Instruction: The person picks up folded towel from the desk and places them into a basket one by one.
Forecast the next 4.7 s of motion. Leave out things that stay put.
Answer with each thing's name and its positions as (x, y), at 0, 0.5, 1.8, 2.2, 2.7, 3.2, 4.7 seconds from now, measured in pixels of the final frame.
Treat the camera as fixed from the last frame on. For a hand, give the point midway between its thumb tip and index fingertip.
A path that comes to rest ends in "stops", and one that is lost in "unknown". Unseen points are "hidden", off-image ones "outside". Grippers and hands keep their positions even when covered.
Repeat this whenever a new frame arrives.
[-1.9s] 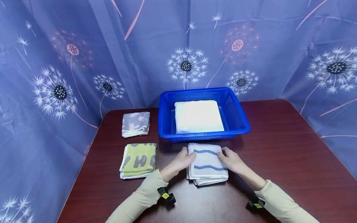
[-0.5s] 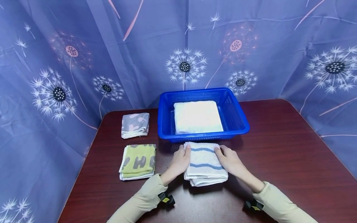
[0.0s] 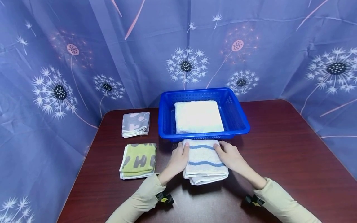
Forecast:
white towel with blue stripes: (205, 160) (204, 159) (205, 156) (204, 153) (203, 149) (202, 144) (202, 134)
left hand: (189, 144) (187, 142) (190, 138) (189, 134) (189, 131) (188, 128) (189, 121)
right hand: (217, 144) (217, 142) (217, 139) (217, 136) (218, 131) (217, 128) (217, 119)

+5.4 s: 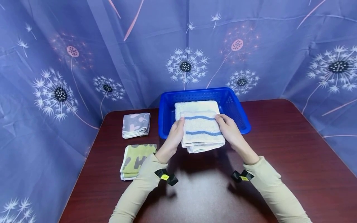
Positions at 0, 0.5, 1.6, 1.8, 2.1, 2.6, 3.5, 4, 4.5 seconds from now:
white towel with blue stripes: (201, 130) (202, 127) (202, 120) (202, 119) (202, 118) (202, 117) (202, 113) (200, 113) (199, 113)
left hand: (188, 120) (189, 117) (190, 114) (189, 114) (190, 114) (190, 112) (191, 111) (192, 112) (189, 108)
right hand: (217, 115) (218, 112) (218, 111) (218, 110) (217, 110) (218, 110) (218, 106) (216, 105) (214, 105)

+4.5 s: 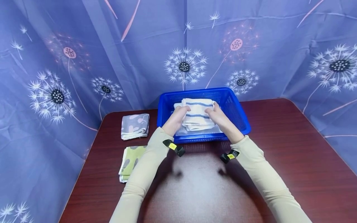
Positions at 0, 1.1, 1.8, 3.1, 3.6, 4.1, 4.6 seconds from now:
left hand: (188, 109) (190, 110) (188, 113) (177, 123) (163, 124) (149, 129) (142, 135)
right hand: (213, 105) (210, 108) (212, 115) (247, 113) (243, 119) (240, 124) (240, 123)

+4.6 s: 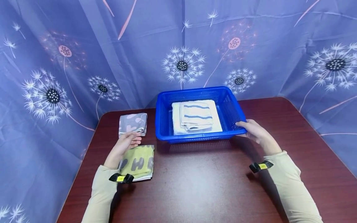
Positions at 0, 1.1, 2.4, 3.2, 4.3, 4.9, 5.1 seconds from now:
green towel with gray letters: (137, 162) (137, 162) (141, 164) (142, 165) (145, 167) stops
left hand: (140, 135) (125, 146) (129, 149) (133, 149) (137, 152) stops

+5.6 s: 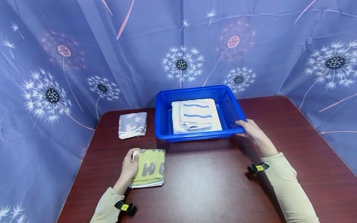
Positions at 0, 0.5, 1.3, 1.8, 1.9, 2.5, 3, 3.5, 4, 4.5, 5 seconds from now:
green towel with gray letters: (148, 167) (150, 168) (151, 169) (152, 169) (152, 169) (155, 170) (156, 171) (159, 171) (163, 171) (165, 171) (168, 171)
left hand: (140, 153) (143, 153) (141, 154) (142, 155) (142, 155) (145, 156) (146, 157) (148, 157) (152, 158) (153, 159) (155, 159)

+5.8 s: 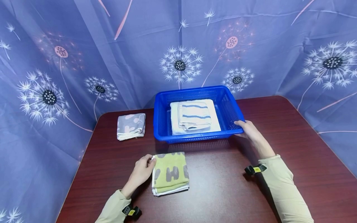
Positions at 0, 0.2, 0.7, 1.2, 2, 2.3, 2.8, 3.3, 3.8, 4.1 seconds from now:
green towel with gray letters: (170, 173) (172, 173) (173, 173) (175, 174) (175, 174) (175, 173) (175, 174) (179, 174) (183, 176) (186, 176)
left hand: (157, 160) (158, 159) (158, 160) (161, 160) (161, 160) (162, 159) (162, 160) (164, 161) (168, 163) (170, 162)

